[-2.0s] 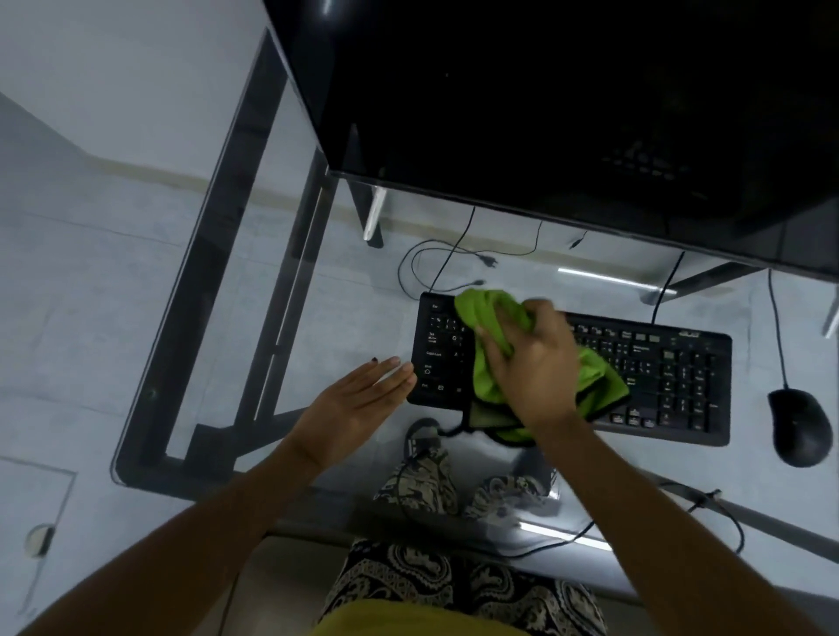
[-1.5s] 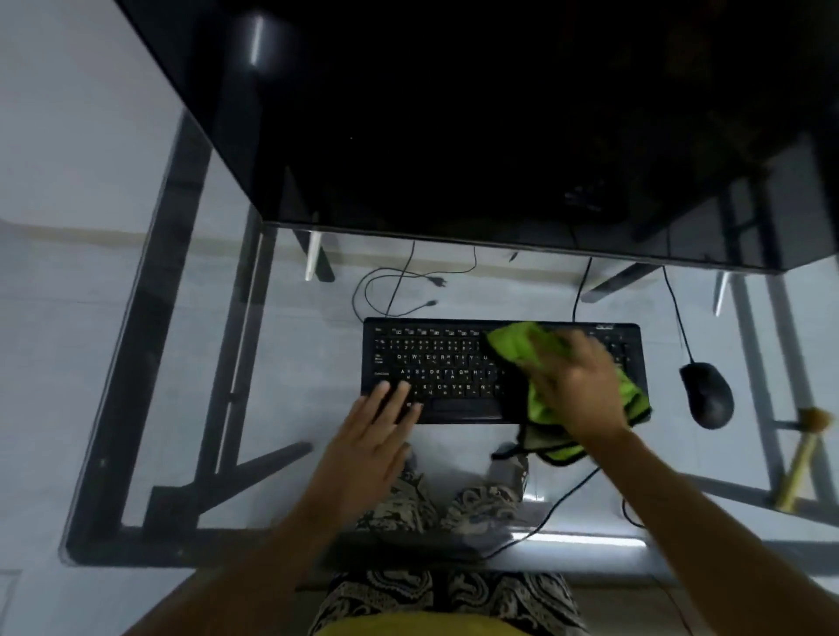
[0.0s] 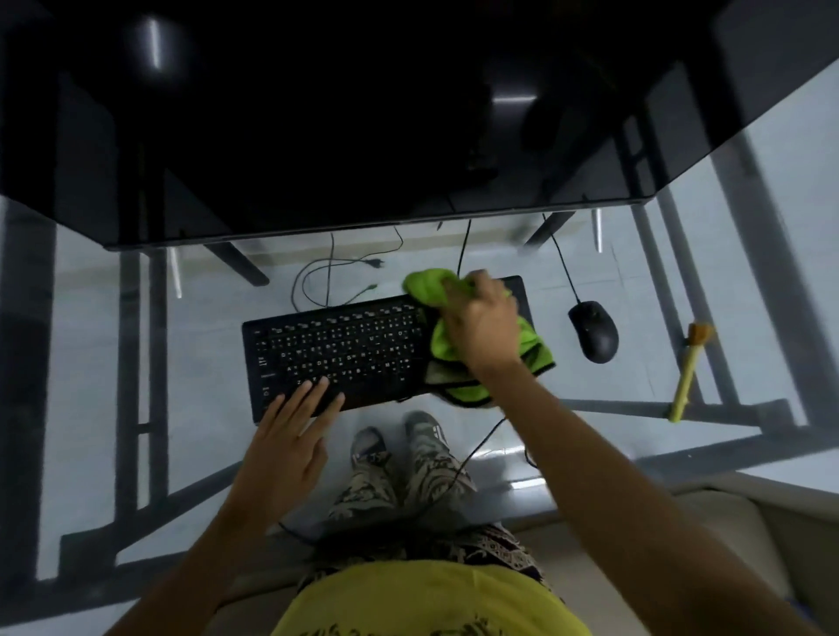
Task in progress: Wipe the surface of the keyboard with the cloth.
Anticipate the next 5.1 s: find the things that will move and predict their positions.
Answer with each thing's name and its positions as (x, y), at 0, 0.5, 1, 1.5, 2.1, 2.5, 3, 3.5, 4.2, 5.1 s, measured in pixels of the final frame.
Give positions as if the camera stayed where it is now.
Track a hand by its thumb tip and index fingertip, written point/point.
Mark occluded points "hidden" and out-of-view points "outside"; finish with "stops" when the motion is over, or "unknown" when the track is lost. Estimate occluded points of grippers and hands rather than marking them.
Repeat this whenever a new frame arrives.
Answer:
green cloth with black trim: (477, 338) (524, 328) (526, 313) (550, 339) (585, 365) (525, 365) (505, 370) (525, 369) (513, 365) (482, 341)
left hand: (325, 432)/(335, 395) (426, 396)/(401, 345) (427, 385)/(404, 337) (427, 385)/(406, 339) (426, 391)/(409, 338) (423, 392)/(409, 338) (416, 396)/(407, 339) (415, 395)/(398, 358) (382, 445)/(355, 401) (381, 437)/(352, 397)
right hand: (455, 310)/(454, 289) (505, 299)/(511, 277) (506, 280)/(514, 262) (535, 320)/(523, 293) (573, 355)/(540, 334) (500, 385)/(463, 375) (474, 394)/(437, 389) (494, 385)/(456, 378) (500, 387)/(461, 381) (435, 335)/(409, 313)

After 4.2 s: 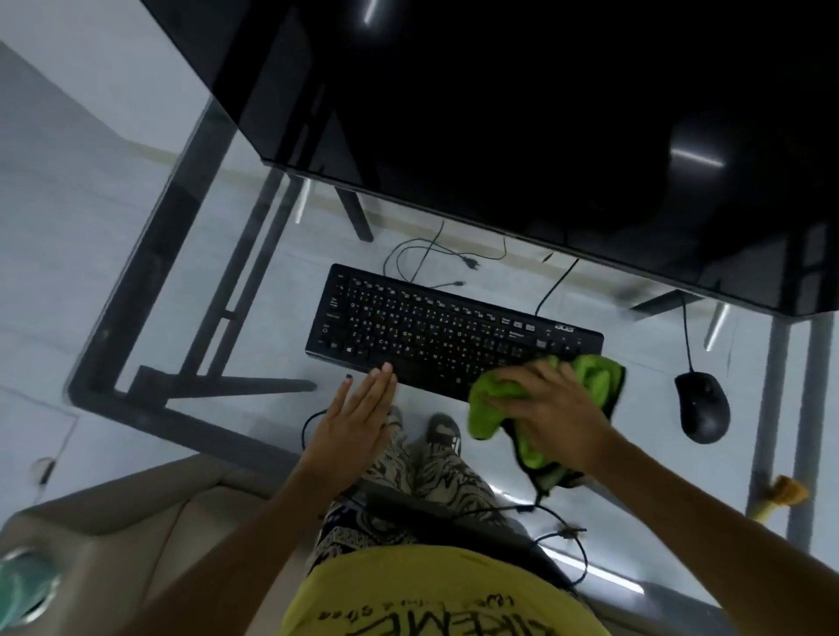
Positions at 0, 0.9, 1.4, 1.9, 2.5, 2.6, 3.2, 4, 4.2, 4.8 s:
green cloth with black trim: (548, 413) (528, 376) (494, 367) (440, 366) (494, 349) (429, 332) (525, 370) (490, 411) (434, 406) (440, 411)
left hand: (393, 423)/(388, 373) (395, 415)/(386, 368) (323, 380)/(312, 349) (316, 392)/(307, 348) (326, 404)/(308, 354) (324, 404)/(310, 355) (345, 406)/(339, 346) (354, 398)/(355, 342) stops
right hand: (525, 427)/(490, 402) (486, 349)/(471, 318) (455, 349)/(433, 321) (412, 360)/(387, 333) (505, 308)/(521, 302) (431, 283)/(449, 285) (549, 341)/(569, 335) (465, 388)/(465, 363) (391, 407)/(383, 375) (399, 392)/(399, 359)

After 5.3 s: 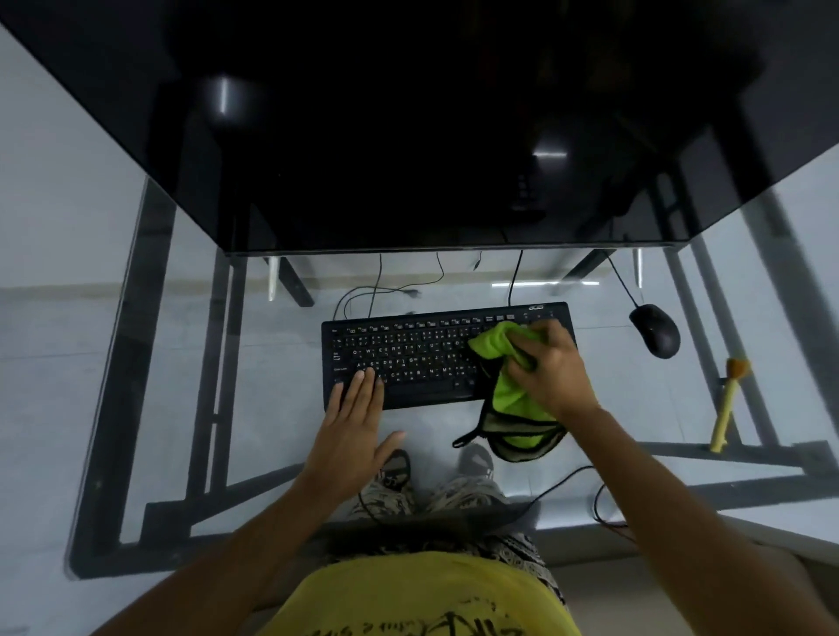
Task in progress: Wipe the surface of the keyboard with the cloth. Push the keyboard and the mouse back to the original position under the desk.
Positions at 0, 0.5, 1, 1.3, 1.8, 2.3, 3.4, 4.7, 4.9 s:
black keyboard: (450, 357) (450, 357) (450, 357) (450, 357) (470, 351) (446, 293) (434, 280) (442, 276) (444, 283)
green cloth with black trim: (518, 387) (696, 366) (723, 407) (707, 405) (695, 390) stops
black wired mouse: (655, 330) (655, 330) (655, 330) (655, 330) (655, 330) (655, 330) (654, 321) (593, 261) (590, 268)
left hand: (405, 425)/(377, 384) (638, 311)/(644, 307) (661, 361)/(651, 328) (651, 415)/(645, 378) (459, 371)/(394, 326) (398, 324)/(325, 292) (529, 352)/(498, 316) (481, 344)/(446, 313) (445, 360)/(412, 334)
right hand: (512, 366)/(513, 338) (696, 357)/(694, 370) (714, 421)/(725, 391) (677, 418)/(689, 399) (543, 402)/(578, 324) (525, 326)/(566, 283) (649, 337)/(677, 324) (583, 276)/(615, 261) (566, 325)/(568, 316)

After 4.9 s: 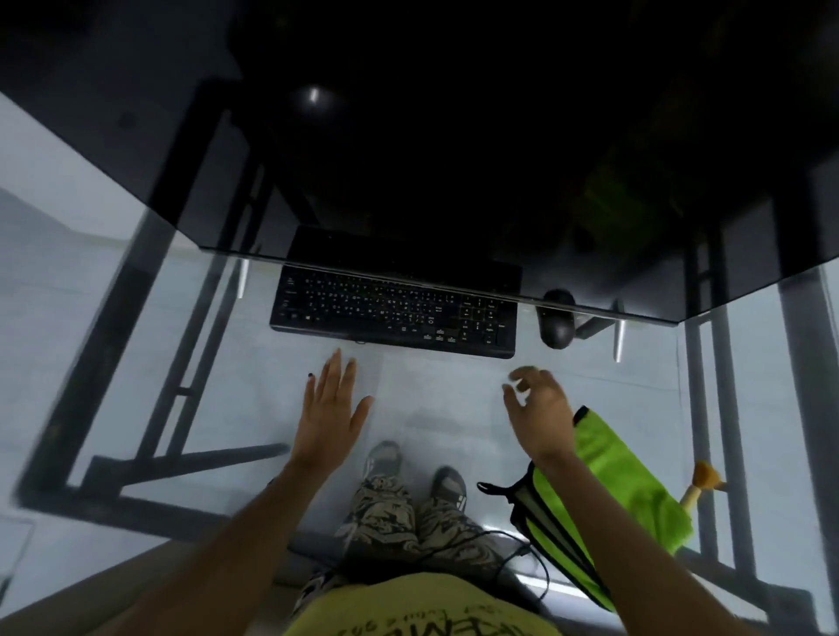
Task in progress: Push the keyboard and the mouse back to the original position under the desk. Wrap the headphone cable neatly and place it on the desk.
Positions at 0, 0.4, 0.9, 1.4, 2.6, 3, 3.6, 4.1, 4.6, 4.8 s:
black headphone cable: (472, 536) (409, 528) (388, 405) (413, 227) (422, 124) (406, 181) (369, 78) (393, 165) (364, 188) (371, 193)
left hand: (369, 396)/(350, 361) (300, 454)/(288, 423) (358, 442)/(366, 424) (324, 252)/(336, 317) outside (299, 134)/(326, 198) outside (328, 39)/(306, 154) outside/(273, 187) (270, 49)/(274, 177)
right hand: (507, 388)/(513, 377) (389, 576)/(389, 517) (375, 429)/(384, 434) (416, 242)/(392, 260) (265, 235)/(230, 204) (349, 178)/(307, 147) (230, 227)/(223, 192) (241, 179)/(222, 174) (272, 65)/(327, 114) (312, 51)/(302, 57)

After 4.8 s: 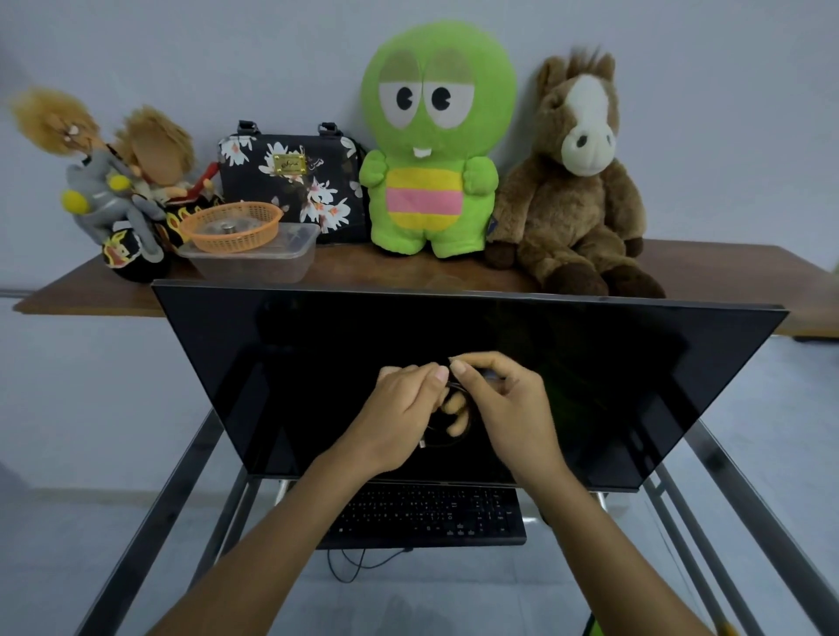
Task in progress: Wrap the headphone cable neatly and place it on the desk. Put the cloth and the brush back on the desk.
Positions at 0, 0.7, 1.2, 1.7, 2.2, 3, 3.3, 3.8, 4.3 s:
green cloth with black trim: (591, 627) (591, 627) (591, 627) (591, 627) (759, 557) outside outside outside outside
black headphone cable: (446, 412) (465, 428) (543, 545) (526, 578) (516, 578) (516, 578) hidden hidden hidden
small yellow brush: outside outside outside outside outside outside outside outside (816, 269)
left hand: (443, 364)/(438, 407) (466, 388)/(460, 423) (538, 518)/(551, 532) (527, 556)/(525, 545) (645, 595)/(644, 573) (791, 530)/(799, 525) outside/(835, 230) (717, 258)/(703, 254) (753, 302)/(698, 256)
right hand: (459, 365)/(449, 365) (466, 427)/(470, 441) (563, 521)/(561, 528) (548, 559)/(560, 574) (727, 612)/outside outside outside outside (809, 268)/(806, 296)

